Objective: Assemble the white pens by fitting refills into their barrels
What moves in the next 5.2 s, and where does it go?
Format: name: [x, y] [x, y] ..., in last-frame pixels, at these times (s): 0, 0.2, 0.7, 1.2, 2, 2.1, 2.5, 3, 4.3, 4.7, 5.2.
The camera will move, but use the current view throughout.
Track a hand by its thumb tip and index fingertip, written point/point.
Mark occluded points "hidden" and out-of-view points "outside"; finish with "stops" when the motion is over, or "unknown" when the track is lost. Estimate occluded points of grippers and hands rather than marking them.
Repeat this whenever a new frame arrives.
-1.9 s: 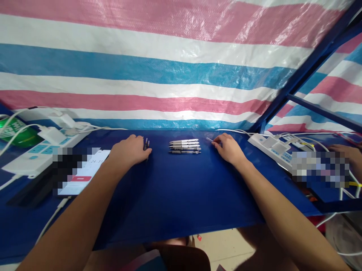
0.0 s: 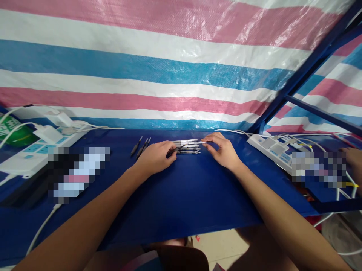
black pen with refill: [174, 151] [175, 151] [176, 150] [183, 150] [188, 151] [188, 151] [188, 150] [187, 153] stops
black pen with refill: [146, 147] [146, 147] [146, 147] [146, 147] [146, 147] [146, 147] [146, 147] [146, 147] [146, 147] [149, 143] [160, 138]
clear pen barrel: [203, 142] [202, 143] [201, 141] [195, 150] [197, 152] [197, 151] [198, 150] [196, 153] hidden hidden hidden
clear pen barrel: hidden hidden hidden hidden [221, 142] [221, 142] [221, 142] [221, 142] hidden [212, 143] [205, 140]
left hand: [175, 153]/[175, 151] [176, 154]/[176, 152] [177, 152]/[177, 151] [182, 155]/[186, 154] [183, 154]/[186, 151] [183, 154]/[186, 151] [183, 153]/[185, 150] [180, 154]/[183, 152] [151, 149]/[143, 146] [150, 149]/[142, 147] [159, 142]/[155, 143]
right hand: [206, 145]/[201, 142] [205, 146]/[200, 142] [207, 144]/[202, 141] [201, 152]/[195, 149] [198, 153]/[198, 159] [198, 154]/[196, 152] [198, 155]/[197, 152] [196, 159]/[196, 156] [215, 145]/[218, 144] [214, 146]/[214, 145] [208, 143]/[204, 140]

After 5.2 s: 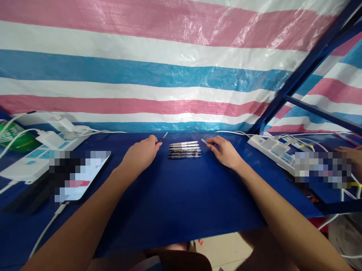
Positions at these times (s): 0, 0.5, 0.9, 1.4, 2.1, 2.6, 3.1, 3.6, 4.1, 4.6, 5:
black pen with refill: [160, 142] [181, 147] [181, 148] [187, 152] [188, 152] [186, 154] [185, 158] stops
black pen with refill: [141, 151] [141, 151] [141, 151] [141, 151] [141, 151] [141, 151] [141, 151] [146, 149] [150, 147] [176, 146] [181, 148]
clear pen barrel: [205, 142] [201, 145] [202, 147] [197, 152] [197, 154] [197, 154] [195, 158] hidden hidden hidden hidden
clear pen barrel: [224, 145] [224, 145] [224, 145] [224, 145] [224, 145] [224, 145] [224, 145] [221, 144] [218, 144] [200, 142] [201, 146]
left hand: [160, 145]/[156, 146] [178, 152]/[181, 151] [177, 151]/[182, 151] [183, 153]/[186, 154] [184, 153]/[187, 153] [185, 158]/[186, 154] [177, 162]/[182, 157] [166, 146]/[166, 144] [146, 151]/[145, 148] [174, 148]/[178, 148] [178, 152]/[183, 151]
right hand: [208, 145]/[205, 142] [204, 149]/[199, 145] [203, 150]/[199, 146] [201, 154]/[197, 152] [200, 152]/[199, 157] [200, 151]/[199, 154] [197, 162]/[197, 159] [206, 148]/[207, 149] [219, 147]/[220, 145] [205, 146]/[205, 142] [205, 147]/[205, 144]

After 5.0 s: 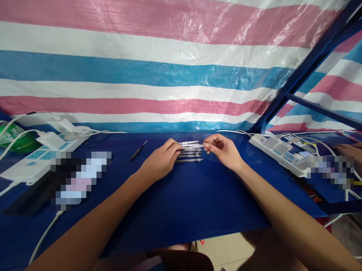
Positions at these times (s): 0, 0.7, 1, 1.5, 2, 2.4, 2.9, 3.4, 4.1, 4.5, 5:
black pen with refill: [182, 148] [185, 151] [185, 152] [187, 153] [188, 153] [187, 153] [188, 155] [188, 152] [187, 161] stops
clear pen barrel: [202, 146] [196, 151] [196, 152] [197, 152] [197, 153] [196, 153] [198, 154] [197, 152] [194, 159] [196, 160] hidden
left hand: [179, 152]/[184, 151] [187, 155]/[185, 148] [187, 156]/[186, 151] [188, 159]/[188, 153] [188, 160]/[187, 154] [188, 160]/[187, 154] [188, 160]/[186, 153] [185, 154]/[187, 153] [182, 164]/[185, 164] [182, 164]/[186, 161] [173, 148]/[173, 145]
right hand: [206, 146]/[206, 143] [201, 153]/[201, 151] [199, 154]/[199, 154] [197, 157]/[197, 160] [198, 155]/[198, 163] [197, 156]/[198, 164] [196, 160]/[197, 160] [197, 154]/[198, 158] [198, 167]/[202, 159] [201, 158]/[208, 156] [221, 143]/[223, 139]

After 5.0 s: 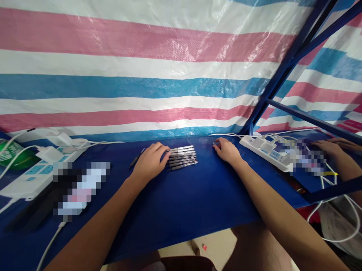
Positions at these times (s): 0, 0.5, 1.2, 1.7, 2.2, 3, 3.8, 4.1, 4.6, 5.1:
black pen with refill: [136, 159] [144, 155] [177, 149] [180, 152] [180, 154] [183, 155] [180, 158] [181, 157] [184, 167] [183, 167]
clear pen barrel: [214, 144] [211, 141] [192, 145] [189, 152] [187, 154] [190, 155] [189, 157] [189, 157] [191, 165] hidden
left hand: [169, 153]/[170, 151] [138, 163]/[137, 162] [173, 153]/[177, 151] [177, 156]/[181, 154] [177, 151]/[182, 154] [181, 157]/[183, 153] [183, 162]/[182, 148] [182, 161]/[183, 150] [181, 173]/[185, 167] [183, 171]/[185, 152]
right hand: [214, 146]/[217, 142] [212, 143]/[210, 143] [196, 148]/[194, 147] [193, 153]/[190, 152] [191, 157]/[186, 156] [189, 158]/[189, 162] [190, 158]/[189, 162] [190, 158]/[189, 163] [189, 171]/[189, 168] [190, 164]/[188, 152]

